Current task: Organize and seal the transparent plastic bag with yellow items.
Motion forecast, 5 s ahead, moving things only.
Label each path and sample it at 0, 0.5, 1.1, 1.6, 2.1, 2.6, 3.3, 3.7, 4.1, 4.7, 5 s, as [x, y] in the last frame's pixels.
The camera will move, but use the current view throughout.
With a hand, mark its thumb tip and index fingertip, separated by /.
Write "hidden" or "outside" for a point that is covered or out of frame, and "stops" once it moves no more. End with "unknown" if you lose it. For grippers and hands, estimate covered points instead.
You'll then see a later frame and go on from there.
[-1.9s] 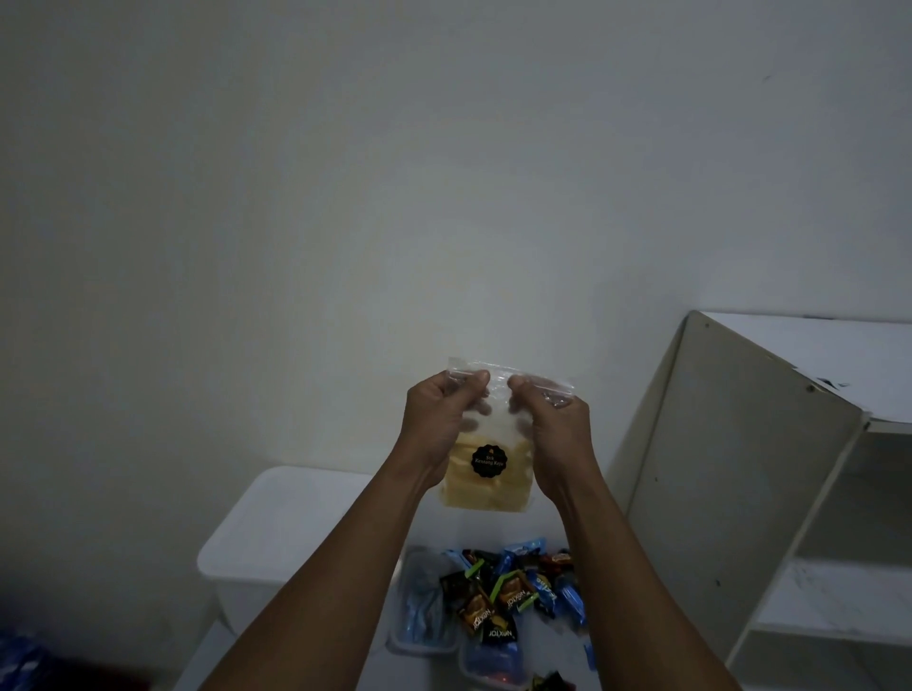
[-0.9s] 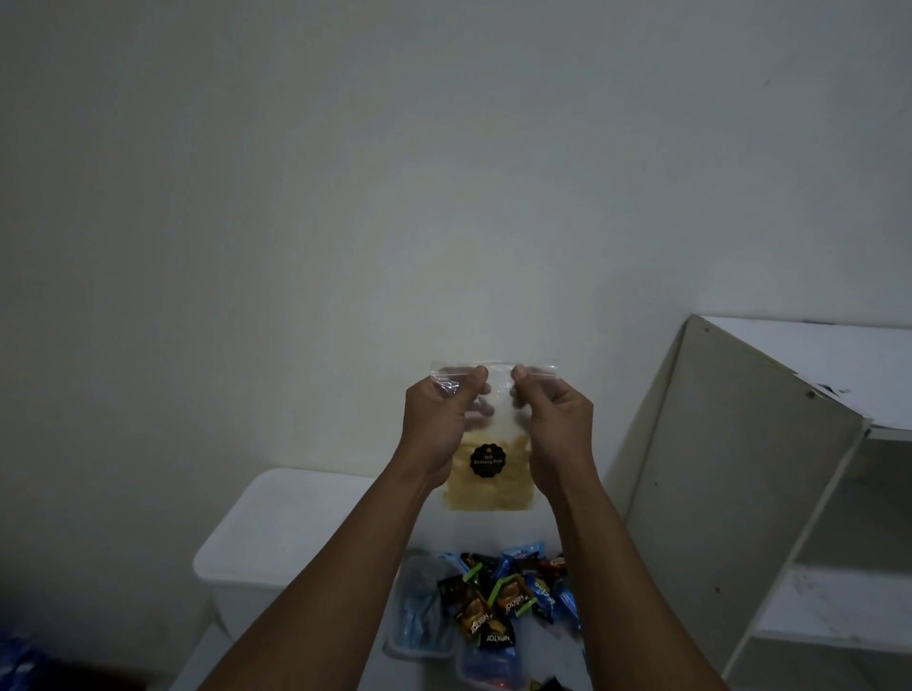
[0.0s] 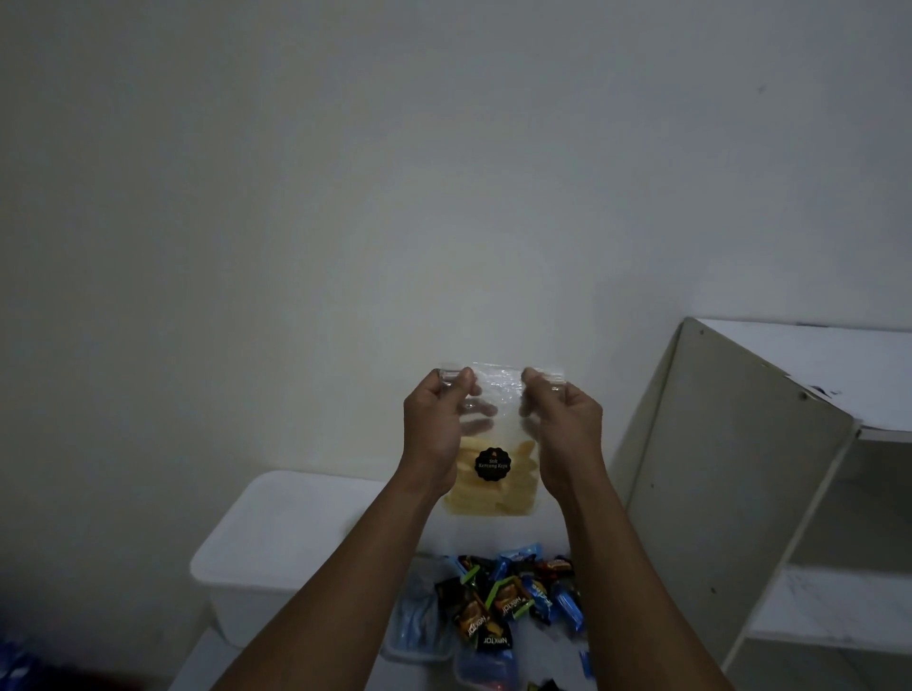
clear zip bag of yellow snacks: [494, 443] [492, 448] [493, 450] [490, 445] [490, 447] [490, 447] [486, 451] [498, 493] [481, 530] [495, 525] [481, 513]
left hand: [467, 373]/[475, 382] [458, 371]/[477, 383] [488, 377]/[491, 385] [466, 366]/[485, 378] [491, 379]/[498, 383] [469, 373]/[480, 388] [443, 372]/[462, 383] [453, 399]/[440, 423] [479, 457]/[483, 451] [480, 455]/[485, 461] [486, 463]/[485, 460]
right hand: [528, 369]/[523, 388] [508, 387]/[508, 393] [507, 387]/[503, 389] [522, 379]/[514, 384] [503, 384]/[498, 394] [519, 384]/[510, 396] [545, 395]/[513, 387] [518, 424]/[508, 416] [511, 435]/[492, 455] [491, 466]/[475, 470] [498, 454]/[483, 457]

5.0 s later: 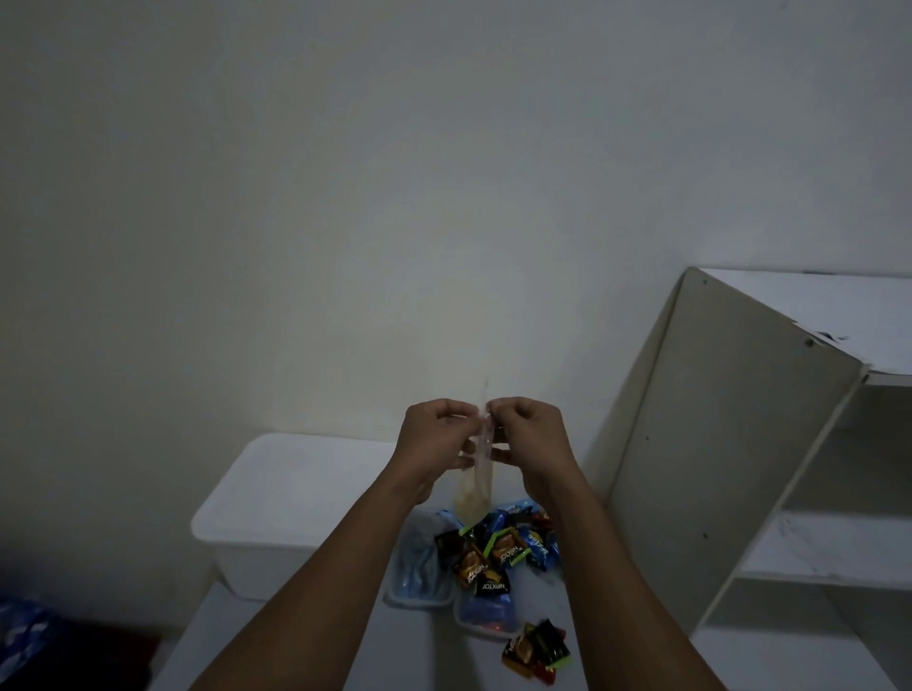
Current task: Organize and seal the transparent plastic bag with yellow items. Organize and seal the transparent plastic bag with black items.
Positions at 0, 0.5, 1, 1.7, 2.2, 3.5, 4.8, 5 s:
clear zip bag of yellow snacks: [477, 467] [474, 450] [468, 435] [455, 458] [464, 561] outside outside outside
left hand: [482, 418]/[481, 416] [464, 415]/[473, 405] [465, 397]/[466, 395] [445, 406]/[453, 403] [449, 523]/[446, 495] outside/[439, 658] [574, 506]/[578, 506] [574, 485]/[570, 481]
right hand: [495, 409]/[479, 413] [480, 425]/[477, 409] [477, 422]/[464, 403] [489, 408]/[484, 423] [509, 516]/[491, 534] outside [603, 505]/[593, 512] [604, 493]/[596, 497]

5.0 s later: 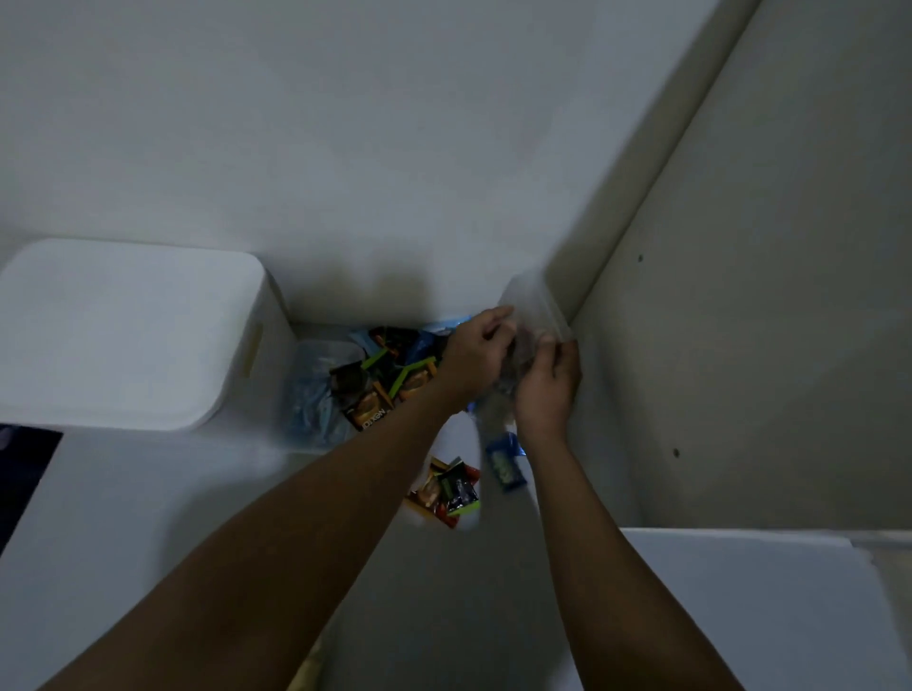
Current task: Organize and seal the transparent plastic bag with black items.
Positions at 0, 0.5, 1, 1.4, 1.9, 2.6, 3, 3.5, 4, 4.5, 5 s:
clear zip bag of black snacks: [527, 335] [454, 405] outside hidden hidden hidden hidden hidden hidden hidden hidden
left hand: [509, 324]/[509, 312] [431, 322]/[439, 318] unknown
right hand: [551, 339]/[541, 338] [534, 346]/[508, 346] unknown

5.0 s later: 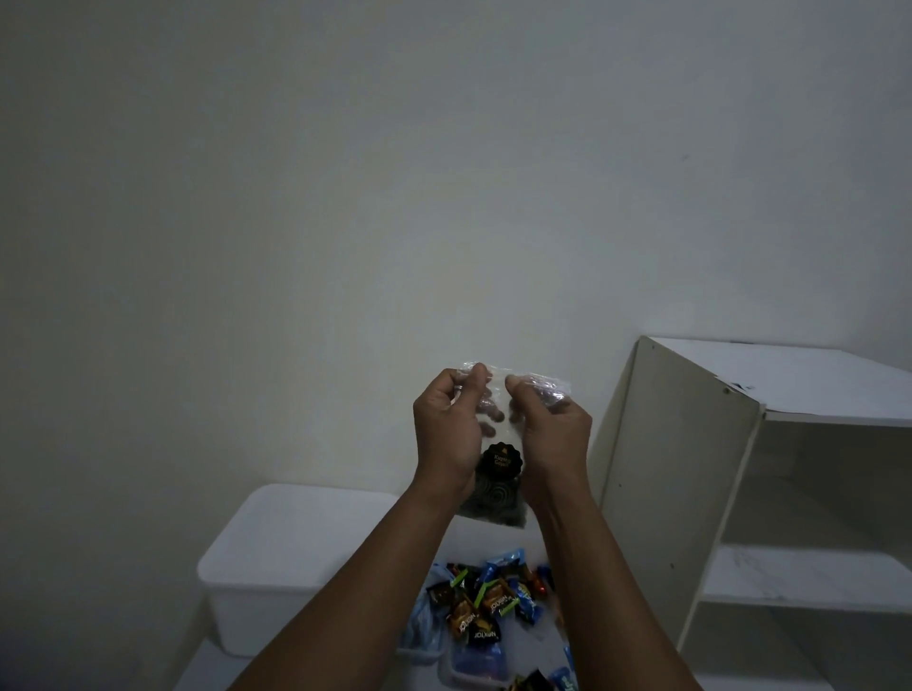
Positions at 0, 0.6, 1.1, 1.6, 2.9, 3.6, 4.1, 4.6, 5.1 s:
clear zip bag of black snacks: [500, 452] [507, 453] [488, 502] [489, 513] [484, 494] [472, 495] [469, 499] [484, 543] [520, 669]
left hand: [478, 367]/[491, 381] [471, 362]/[496, 376] [475, 418]/[451, 415] [494, 463]/[502, 463] [476, 454]/[482, 443] [465, 456]/[471, 445] [457, 442]/[461, 440] [464, 506]/[469, 500] [511, 674]/[497, 630]
right hand: [507, 380]/[505, 384] [558, 384]/[537, 384] [531, 444]/[529, 439] [521, 457]/[506, 469] [490, 452]/[484, 443] [475, 474]/[478, 436] [477, 478]/[461, 465] [515, 468]/[502, 475] [538, 652]/[556, 612]

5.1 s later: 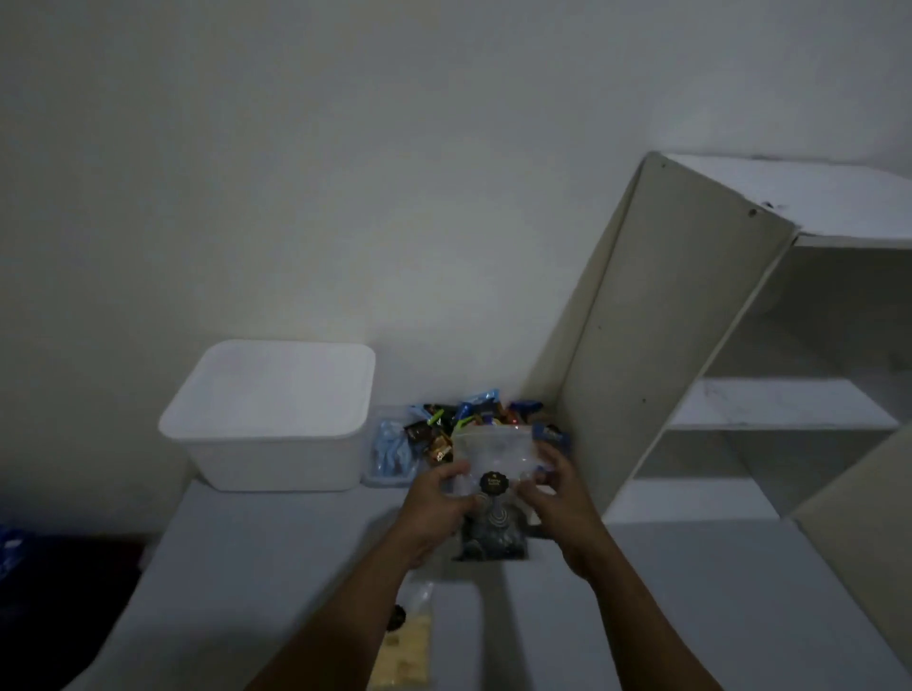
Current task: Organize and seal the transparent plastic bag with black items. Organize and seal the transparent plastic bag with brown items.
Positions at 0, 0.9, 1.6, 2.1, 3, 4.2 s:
clear zip bag of black snacks: [493, 494] [535, 616] stops
clear zip bag of brown snacks: hidden hidden hidden [523, 440] [529, 448] [549, 402]
left hand: [485, 502]/[472, 467] [555, 642]/[517, 607] [537, 509]/[529, 507] [519, 456]/[524, 462] [523, 455]/[525, 463] [543, 359]/[532, 355]
right hand: [511, 485]/[530, 450] [549, 642]/[552, 620] [548, 497]/[556, 497] [534, 437]/[530, 437] [528, 444]/[522, 443] [555, 361]/[550, 370]

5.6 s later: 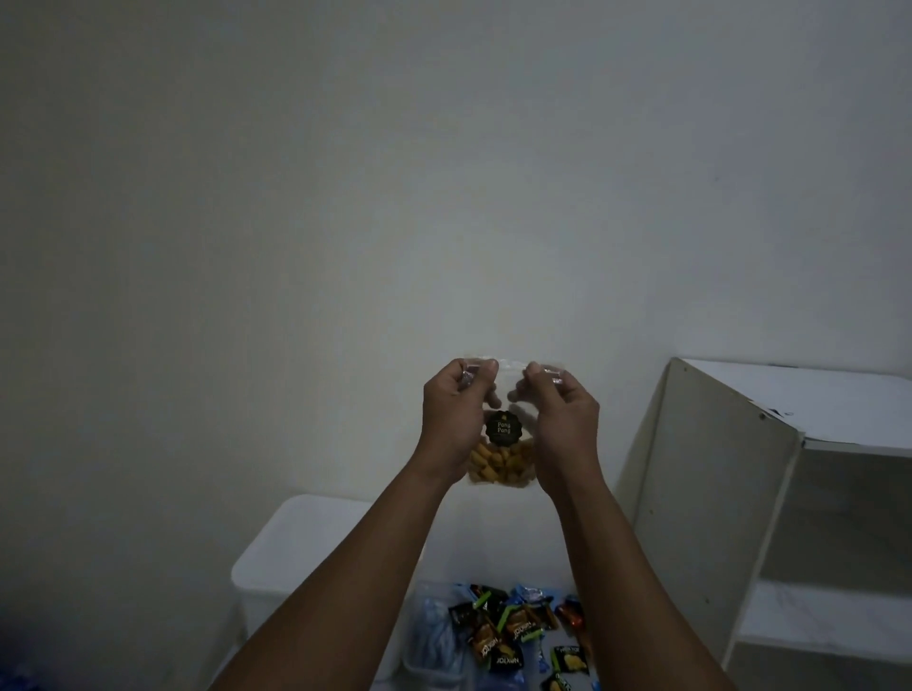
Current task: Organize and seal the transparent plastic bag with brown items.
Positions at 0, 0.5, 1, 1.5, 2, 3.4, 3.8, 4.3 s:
clear zip bag of brown snacks: [503, 427] [505, 428] [519, 433] [534, 443] [536, 438] [530, 444] stops
left hand: [489, 361]/[498, 370] [509, 364]/[511, 370] [502, 360]/[509, 371] [516, 363]/[529, 377] [525, 365]/[535, 378] [521, 374]/[529, 384] [514, 371]/[529, 389] [506, 375]/[516, 388]
right hand: [534, 366]/[520, 376] [542, 365]/[523, 375] [570, 367]/[547, 373] [549, 377]/[546, 377] [557, 373]/[549, 377] [545, 378]/[537, 384] [538, 383]/[529, 383] [571, 376]/[543, 382]

